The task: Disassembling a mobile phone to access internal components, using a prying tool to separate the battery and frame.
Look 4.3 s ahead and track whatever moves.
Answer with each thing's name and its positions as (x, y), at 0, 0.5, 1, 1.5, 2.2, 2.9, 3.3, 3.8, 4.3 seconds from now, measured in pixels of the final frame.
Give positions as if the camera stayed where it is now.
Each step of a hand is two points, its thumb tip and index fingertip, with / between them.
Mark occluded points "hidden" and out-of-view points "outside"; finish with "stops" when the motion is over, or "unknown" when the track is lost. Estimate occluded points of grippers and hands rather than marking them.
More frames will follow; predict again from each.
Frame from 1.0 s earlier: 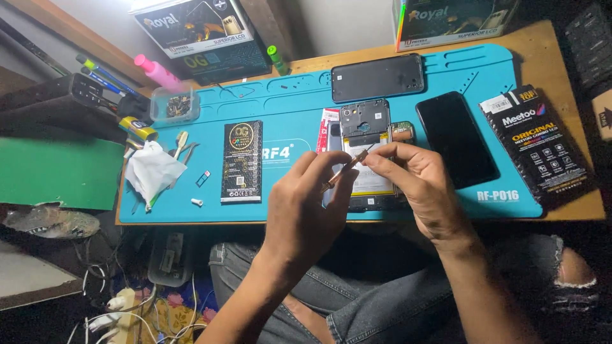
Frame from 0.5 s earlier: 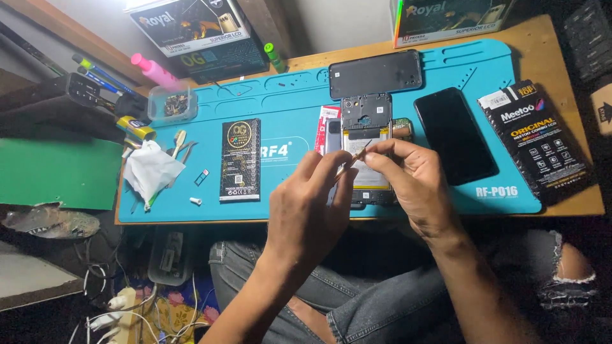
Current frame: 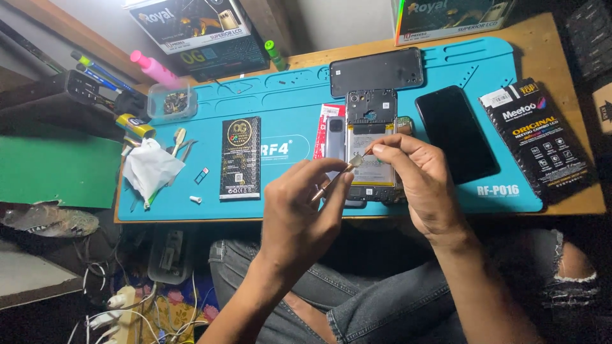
metal prying tool: (338, 177) (338, 178) (337, 177) (307, 149) (308, 147) (310, 141) (306, 137) (272, 131) (265, 131)
opened phone with exposed battery: (371, 145) (371, 145) (371, 145) (363, 140) (358, 142) (356, 145) (355, 144) (367, 146) (376, 140)
left hand: (351, 179)/(347, 171) (351, 180)/(346, 172) (348, 180)/(344, 169) (322, 144)/(319, 132) (321, 138)/(319, 132) (322, 144)/(306, 115) (316, 130)/(304, 155) (272, 134)/(283, 143) (266, 138)/(263, 130)
right hand: (379, 149)/(371, 151) (379, 149)/(371, 151) (375, 150)/(367, 148) (368, 154)/(377, 112) (366, 159)/(372, 113) (365, 161)/(366, 115) (363, 160)/(365, 117) (371, 155)/(388, 112) (386, 143)/(393, 108)

